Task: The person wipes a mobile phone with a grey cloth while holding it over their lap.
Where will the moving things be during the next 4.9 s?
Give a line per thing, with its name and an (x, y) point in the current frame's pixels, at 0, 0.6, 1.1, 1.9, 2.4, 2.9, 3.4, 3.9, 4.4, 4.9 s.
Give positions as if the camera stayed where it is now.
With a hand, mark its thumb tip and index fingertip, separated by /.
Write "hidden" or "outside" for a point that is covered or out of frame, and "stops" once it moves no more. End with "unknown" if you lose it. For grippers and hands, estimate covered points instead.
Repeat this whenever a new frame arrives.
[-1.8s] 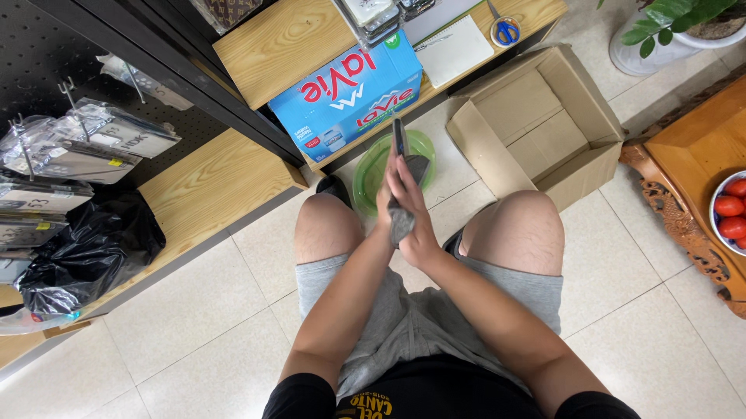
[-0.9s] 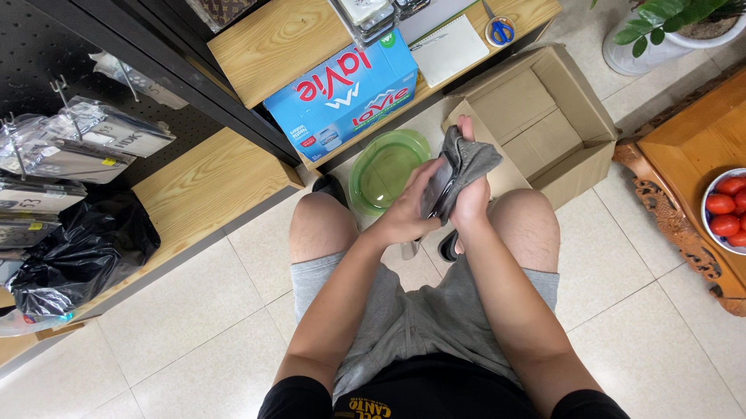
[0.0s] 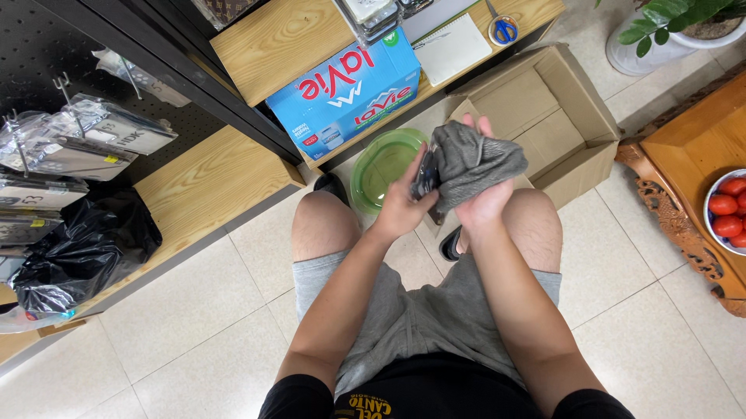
grey cloth: (473, 162) (425, 201) (482, 165) (440, 194) (479, 174) (409, 210) (472, 167) (472, 171) (462, 164) (440, 175)
phone in clear plastic sleeve: (425, 176) (408, 171) (435, 192) (406, 172) (437, 177) (420, 164) (444, 209) (436, 205) (396, 158) (405, 154)
left hand: (436, 195)/(426, 142) (428, 183)/(438, 148) (443, 213)/(468, 181) (433, 188)/(443, 147) (423, 193)/(447, 162) (412, 183)/(420, 163) (455, 206)/(457, 172) (440, 212)/(451, 165) (405, 167)/(407, 144) (438, 182)/(437, 164)
right hand: (474, 158)/(465, 118) (432, 187)/(442, 140) (500, 156)/(489, 129) (472, 168)/(467, 140) (499, 162)/(478, 128) (418, 207)/(404, 166) (487, 160)/(478, 115) (481, 163)/(477, 130) (486, 156)/(487, 132) (462, 165)/(468, 147)

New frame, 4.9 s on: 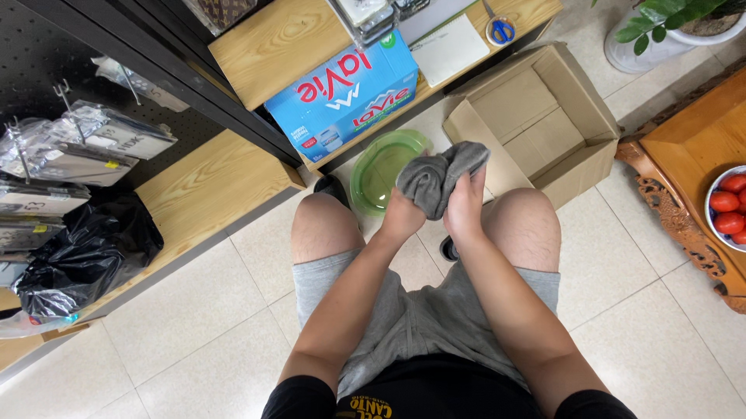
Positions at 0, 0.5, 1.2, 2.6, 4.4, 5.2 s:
grey cloth: (438, 176) (416, 171) (463, 163) (437, 198) (403, 195) (473, 174)
phone in clear plastic sleeve: (402, 155) (411, 150) hidden (418, 166) hidden (449, 211)
left hand: (436, 182)/(434, 165) (425, 179)/(425, 162) (441, 205)/(461, 178) (419, 174)/(380, 135) (404, 186)/(391, 172) (440, 214)/(472, 183)
right hand: (460, 166)/(465, 148) (412, 180)/(434, 145) (477, 146)/(465, 137) (451, 160)/(438, 144) (410, 185)/(398, 166) (490, 138)/(480, 135)

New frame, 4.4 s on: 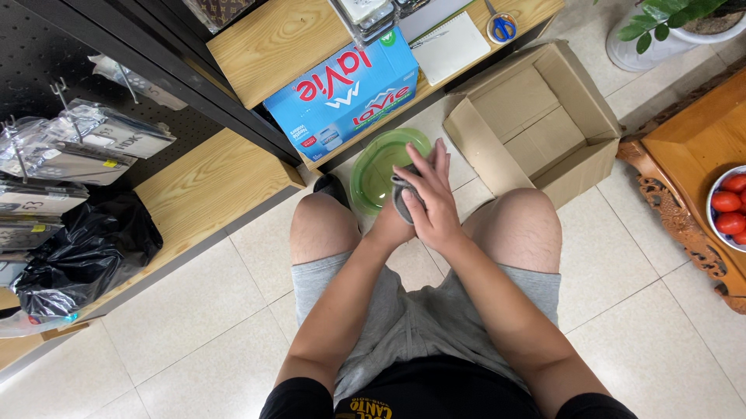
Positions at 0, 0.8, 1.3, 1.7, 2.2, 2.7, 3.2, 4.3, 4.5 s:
grey cloth: (404, 194) (476, 174) (411, 197) (437, 189) (464, 185) (424, 197) (413, 242) (413, 209) (434, 191)
phone in clear plastic sleeve: hidden (452, 211) (442, 206) (434, 202) (424, 197) (402, 164) (426, 177) (428, 153) (431, 167)
left hand: (406, 185)/(392, 171) (442, 214)/(475, 184) (431, 202)/(428, 161) (430, 218)/(435, 210) (422, 189)/(427, 145) (394, 159)/(391, 141) (429, 181)/(419, 131) (420, 173)/(426, 143) (434, 182)/(447, 163)
right hand: (412, 185)/(400, 166) (493, 137)/(483, 134) (423, 179)/(411, 159) (449, 165)/(435, 150) (487, 141)/(473, 134) (427, 165)/(418, 157) (434, 179)/(419, 162) (419, 192)/(418, 156) (447, 176)/(454, 138)

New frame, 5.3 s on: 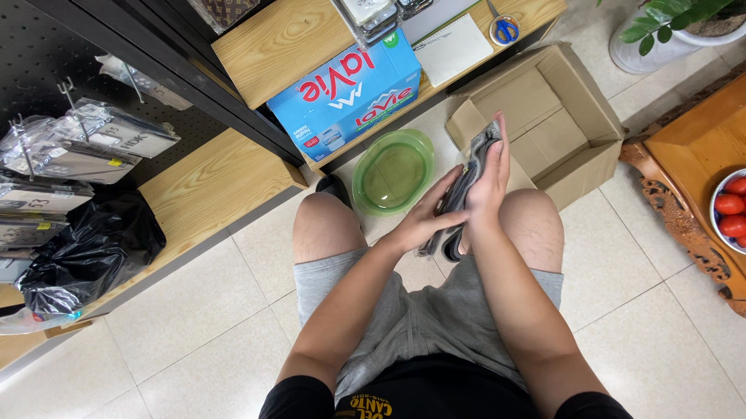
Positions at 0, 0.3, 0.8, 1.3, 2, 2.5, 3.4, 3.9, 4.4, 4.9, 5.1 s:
grey cloth: (473, 170) (461, 187) (412, 204) (469, 174) (413, 209) (474, 174) (468, 176) (450, 184) (433, 200) (433, 233) (434, 237)
phone in clear plastic sleeve: (443, 215) (402, 171) (412, 165) (408, 180) (422, 163) (417, 185) (446, 222) (436, 226) (424, 221) (421, 242) (419, 250)
left hand: (463, 213)/(461, 170) (404, 169)/(398, 133) (410, 206)/(398, 183) (396, 176)/(413, 171) (406, 169)/(412, 164) (397, 175)/(402, 140) (450, 222)/(453, 172) (442, 212)/(453, 188) (427, 234)/(432, 224) (418, 262)/(427, 248) (417, 264)/(430, 234)
right hand: (501, 144)/(506, 117) (485, 160)/(479, 130) (429, 180)/(431, 145) (499, 149)/(498, 120) (429, 190)/(431, 153) (508, 146)/(508, 119) (487, 150)/(495, 121) (471, 159)/(468, 129) (427, 192)/(438, 163) (419, 234)/(437, 194) (424, 234)/(443, 194)

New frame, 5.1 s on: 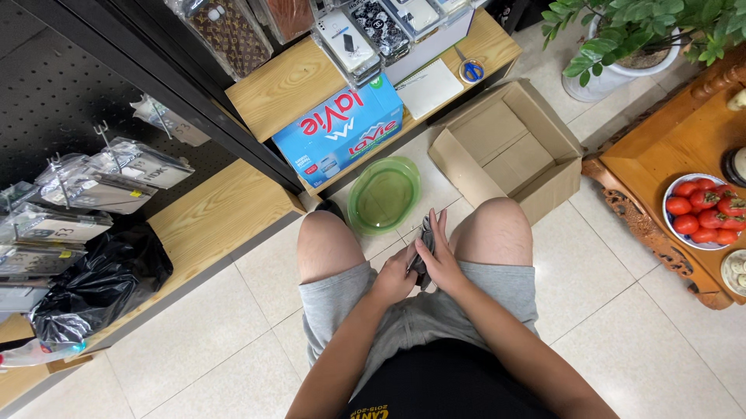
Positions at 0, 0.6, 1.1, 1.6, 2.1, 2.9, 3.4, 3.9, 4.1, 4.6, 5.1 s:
grey cloth: (424, 244) (427, 243) (445, 239) (441, 216) (429, 203) (423, 198) (433, 206) (427, 201) (444, 200) (419, 227) (401, 220)
phone in clear plastic sleeve: (413, 258) (417, 256) (411, 235) (407, 211) (406, 206) (406, 212) (407, 216) (422, 229) (428, 235) (399, 197) (399, 189)
left hand: (411, 270)/(422, 244) (421, 269)/(426, 236) (402, 234)/(404, 202) (404, 210)/(398, 183) (412, 212)/(412, 182) (419, 228)/(427, 211) (407, 214)/(403, 177) (424, 231)/(427, 224) (423, 233)/(439, 207) (412, 203)/(369, 168) (422, 223)/(385, 169)
right hand: (416, 241)/(431, 208) (425, 237)/(428, 210) (449, 222)/(449, 211) (463, 190)/(451, 185) (428, 196)/(429, 182) (425, 179)/(418, 172) (444, 186)/(433, 179) (435, 186)/(428, 171) (457, 174)/(445, 166) (428, 194)/(414, 187) (404, 214)/(392, 195)

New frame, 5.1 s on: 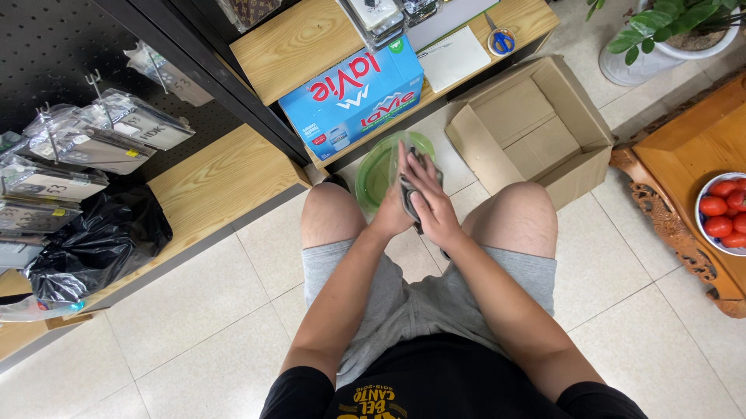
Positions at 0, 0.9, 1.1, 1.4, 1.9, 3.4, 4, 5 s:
grey cloth: (411, 196) (467, 174) (435, 192) (425, 196) (400, 210) (397, 210) (468, 173) (466, 174)
phone in clear plastic sleeve: (410, 161) (431, 191) (419, 175) (431, 167) (420, 159) (415, 151) (446, 208) (420, 185)
left hand: (433, 200)/(396, 137) (432, 206)/(442, 161) (426, 191)/(418, 151) (414, 194)/(433, 166) (402, 167)/(415, 164) (405, 172)/(412, 144) (449, 228)/(454, 172) (436, 221)/(455, 167)
right hand: (415, 190)/(403, 167) (494, 146)/(487, 134) (462, 160)/(459, 149) (453, 171)/(449, 145) (414, 197)/(400, 173) (406, 198)/(396, 169) (488, 150)/(485, 135) (492, 157)/(469, 139)

